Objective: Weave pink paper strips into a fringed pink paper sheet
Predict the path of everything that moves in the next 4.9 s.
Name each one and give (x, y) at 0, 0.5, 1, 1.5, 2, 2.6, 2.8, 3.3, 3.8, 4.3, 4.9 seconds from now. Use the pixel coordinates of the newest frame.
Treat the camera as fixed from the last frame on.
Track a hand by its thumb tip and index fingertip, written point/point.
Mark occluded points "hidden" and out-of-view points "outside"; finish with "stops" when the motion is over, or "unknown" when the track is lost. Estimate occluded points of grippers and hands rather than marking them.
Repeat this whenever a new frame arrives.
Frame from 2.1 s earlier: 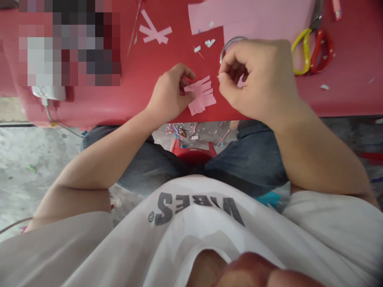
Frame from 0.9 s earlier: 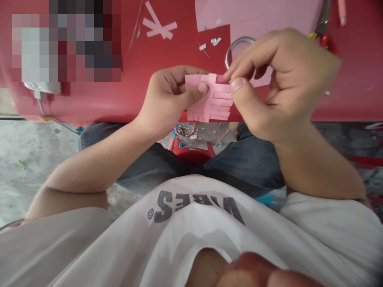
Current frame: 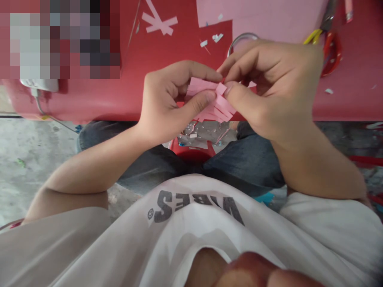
fringed pink woven paper sheet: (209, 99) (206, 99) (205, 98) (203, 95) (203, 95) (201, 96) (201, 97) (202, 100) (195, 81) (188, 71) (185, 72)
left hand: (215, 103)/(221, 79) (216, 100)/(220, 83) (214, 101)/(217, 84) (210, 90)/(216, 77) (206, 77)/(220, 82) (203, 72)/(221, 84) (201, 73)/(219, 81) (200, 83)/(213, 86) (179, 59)/(193, 60) (165, 54)/(182, 44) (163, 49)/(178, 41)
right hand: (227, 90)/(229, 92) (220, 96)/(223, 96) (214, 95)/(219, 99) (217, 88)/(217, 89) (218, 89)/(218, 89) (218, 85)/(215, 89) (219, 83)/(216, 90) (218, 85)/(221, 93) (225, 86)/(226, 98) (197, 99)/(198, 109) (191, 100)/(193, 112)

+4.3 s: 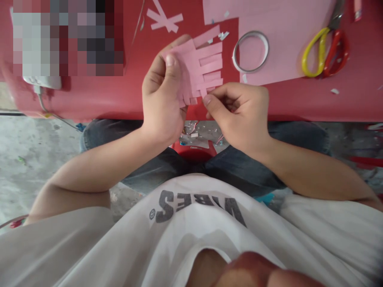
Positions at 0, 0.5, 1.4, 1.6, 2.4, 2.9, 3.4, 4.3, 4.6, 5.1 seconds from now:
fringed pink woven paper sheet: (196, 69) (192, 70) (200, 62) (202, 59) (212, 87) (217, 90) (219, 93) stops
left hand: (172, 52)/(191, 41) (172, 46)/(187, 38) (201, 61)/(203, 65) (208, 59)/(200, 68) (222, 93)/(215, 83) (230, 97)/(217, 89) (233, 102)/(218, 91) (238, 109)/(219, 93) stops
right hand: (204, 97)/(204, 108) (197, 98)/(198, 111) (211, 83)/(213, 97) (206, 87)/(213, 100) (242, 66)/(233, 58) (247, 65)/(240, 82) (250, 66)/(240, 81) (253, 66)/(240, 73) (254, 66)/(243, 74) (257, 71)/(237, 76)

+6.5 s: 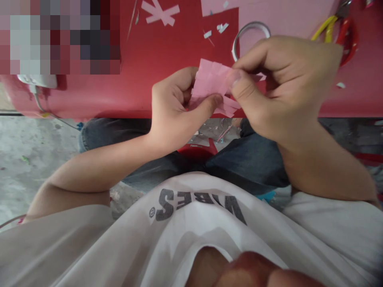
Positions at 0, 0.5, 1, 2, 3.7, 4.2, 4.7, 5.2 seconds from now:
fringed pink woven paper sheet: (214, 86) (213, 87) (192, 56) (193, 49) (198, 54) (189, 73) (190, 77) (190, 77)
left hand: (226, 93)/(215, 89) (224, 90)/(219, 86) (190, 56)/(193, 55) (191, 47)/(191, 50) (194, 59)/(201, 57) (192, 75)/(194, 71) (171, 64)/(168, 42) (215, 91)/(232, 49)
right hand: (238, 75)/(229, 90) (226, 72)/(226, 87) (218, 75)/(227, 92) (204, 81)/(209, 91) (220, 85)/(213, 71) (246, 56)/(246, 46) (244, 55)/(243, 55) (226, 75)/(225, 73)

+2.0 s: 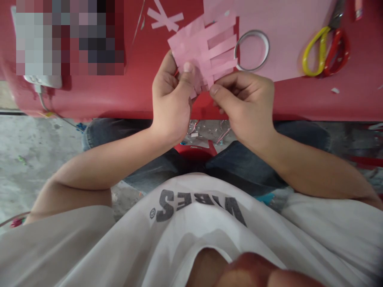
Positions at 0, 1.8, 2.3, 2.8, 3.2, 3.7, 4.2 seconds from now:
fringed pink woven paper sheet: (201, 54) (205, 58) (193, 76) (195, 80) stops
small white piece of tape: hidden hidden hidden hidden hidden (219, 67) (225, 78)
left hand: (197, 52)/(197, 55) (199, 63)/(206, 62) (195, 78)/(197, 74) (175, 67)/(173, 47) (218, 93)/(235, 55) (212, 90)/(228, 37) (225, 69)/(225, 81)
right hand: (208, 84)/(212, 94) (223, 87)/(217, 74) (247, 61)/(246, 52) (245, 60)/(243, 60) (228, 79)/(227, 77) (228, 80)/(226, 76) (230, 81)/(237, 88)

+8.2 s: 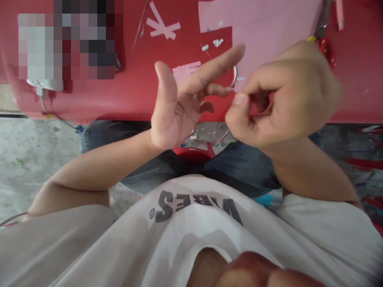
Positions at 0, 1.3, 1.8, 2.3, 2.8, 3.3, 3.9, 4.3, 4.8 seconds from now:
small white piece of tape: (232, 88) (236, 70) (243, 82) (239, 80) (236, 77) (224, 61) (233, 67) (230, 64) (227, 61)
right hand: (238, 98)/(240, 102) (239, 79)/(234, 93) (253, 83)/(246, 88) (242, 93)/(252, 95) (235, 89)/(245, 94) (233, 82)/(228, 77) (243, 77)/(234, 79) (226, 82)/(232, 81) (234, 81)/(225, 74)

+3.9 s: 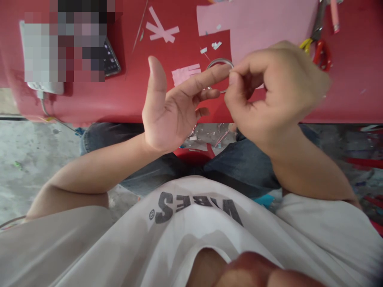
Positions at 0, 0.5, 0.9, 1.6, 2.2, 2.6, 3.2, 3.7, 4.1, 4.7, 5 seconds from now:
fringed pink woven paper sheet: (184, 77) (184, 77) (184, 77) (184, 77) (184, 77) (191, 85) (191, 78) hidden hidden hidden hidden
small white piece of tape: (231, 70) (228, 67) (225, 64) (222, 76) (233, 65) (235, 64) (238, 66) (229, 73) (236, 58) (223, 75) (221, 79)
left hand: (149, 48)/(235, 71) (128, 13)/(201, 82) (139, 30)/(228, 67) unknown
right hand: (241, 80)/(232, 82) (224, 84)/(230, 83) (232, 83)/(223, 77) (224, 80)/(223, 79) (240, 67)/(238, 73) (240, 76)/(237, 79) (243, 72)/(241, 77) (230, 78)/(231, 80) (231, 92)/(230, 70) (234, 97)/(221, 86) (225, 107)/(219, 84)

